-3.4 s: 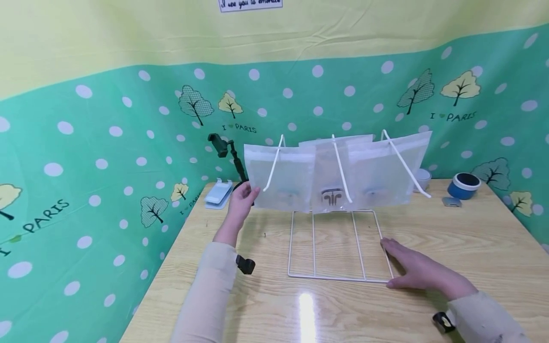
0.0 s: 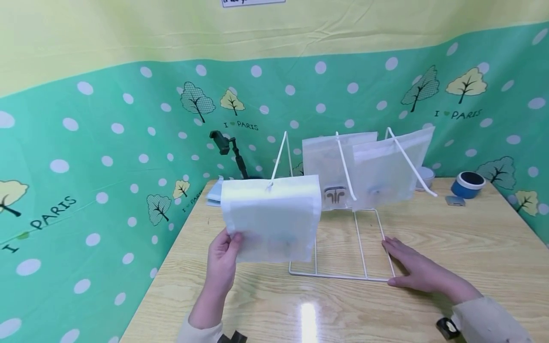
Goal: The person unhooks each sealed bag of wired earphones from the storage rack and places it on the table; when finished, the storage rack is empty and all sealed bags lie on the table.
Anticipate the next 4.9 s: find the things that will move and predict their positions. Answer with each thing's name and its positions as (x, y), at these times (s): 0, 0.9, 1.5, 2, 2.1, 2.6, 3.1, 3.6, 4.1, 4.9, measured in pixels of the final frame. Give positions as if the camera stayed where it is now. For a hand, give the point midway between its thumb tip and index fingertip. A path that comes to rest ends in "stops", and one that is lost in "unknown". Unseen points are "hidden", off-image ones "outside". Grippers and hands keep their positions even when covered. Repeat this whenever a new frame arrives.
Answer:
sealed bag of light blue earphones: (273, 220) (217, 224) (234, 231) (252, 237) (252, 239) (261, 242) stops
left hand: (239, 232) (188, 243) (204, 240) (223, 237) (224, 237) (231, 232) (233, 234) (234, 236) (257, 223) (306, 192)

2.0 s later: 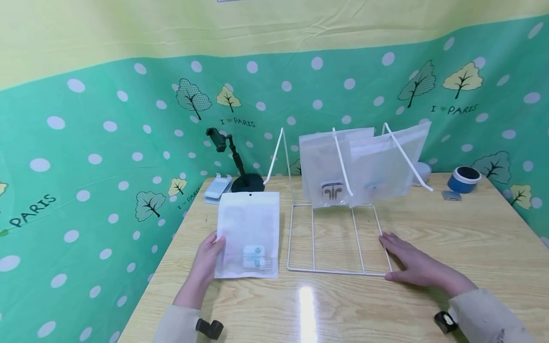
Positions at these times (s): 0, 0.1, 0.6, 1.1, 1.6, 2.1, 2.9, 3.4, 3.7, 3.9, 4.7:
sealed bag of light blue earphones: (249, 234) (249, 236) (258, 239) stops
sealed bag of black earphones: (333, 169) (333, 169) (333, 169) (333, 169) (333, 169) (333, 169) (333, 169) (334, 171) (333, 173) (332, 174) (331, 180)
left hand: (221, 235) (222, 235) (229, 229) (231, 231) (232, 234) (255, 221) (304, 189) (306, 177) (310, 176) (310, 177) (303, 179)

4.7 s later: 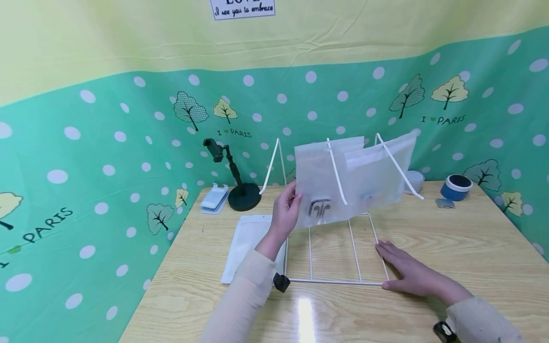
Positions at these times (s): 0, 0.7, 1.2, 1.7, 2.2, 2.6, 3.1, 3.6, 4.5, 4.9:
sealed bag of black earphones: (326, 188) (324, 198) (325, 208) (327, 222) (328, 236) (330, 249) (324, 262) (228, 222) (190, 244) (200, 249)
left hand: (299, 188) (295, 192) (296, 205) (299, 222) (299, 238) (296, 252) (273, 257) (174, 224) (156, 233) (173, 236)

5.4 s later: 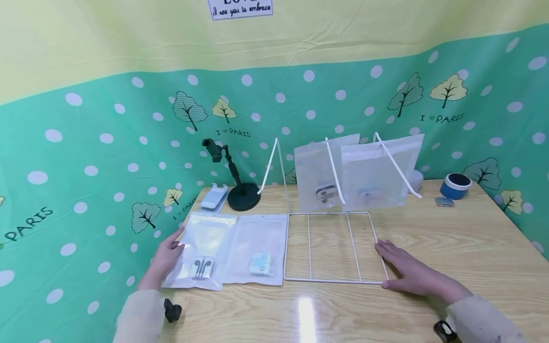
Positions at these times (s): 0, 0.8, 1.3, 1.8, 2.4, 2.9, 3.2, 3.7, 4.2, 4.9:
left hand: (176, 238) (183, 239) (245, 236) (287, 259) (293, 265) (292, 265) unknown

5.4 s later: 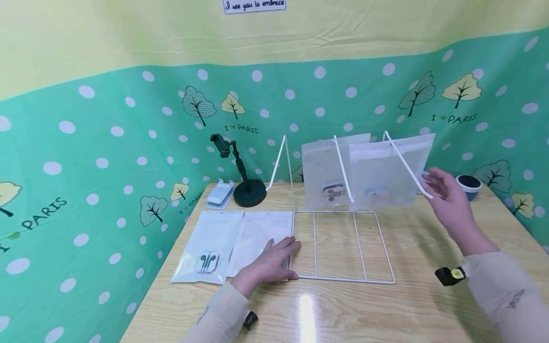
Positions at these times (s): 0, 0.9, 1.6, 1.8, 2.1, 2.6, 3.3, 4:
sealed bag of white earphones: (388, 173) (391, 176) (396, 183) (399, 188) (403, 195) (412, 207) (422, 220) (440, 232)
right hand: (427, 175) (422, 159) (430, 160) (433, 163) (438, 169) (449, 181) (461, 193) (480, 201)

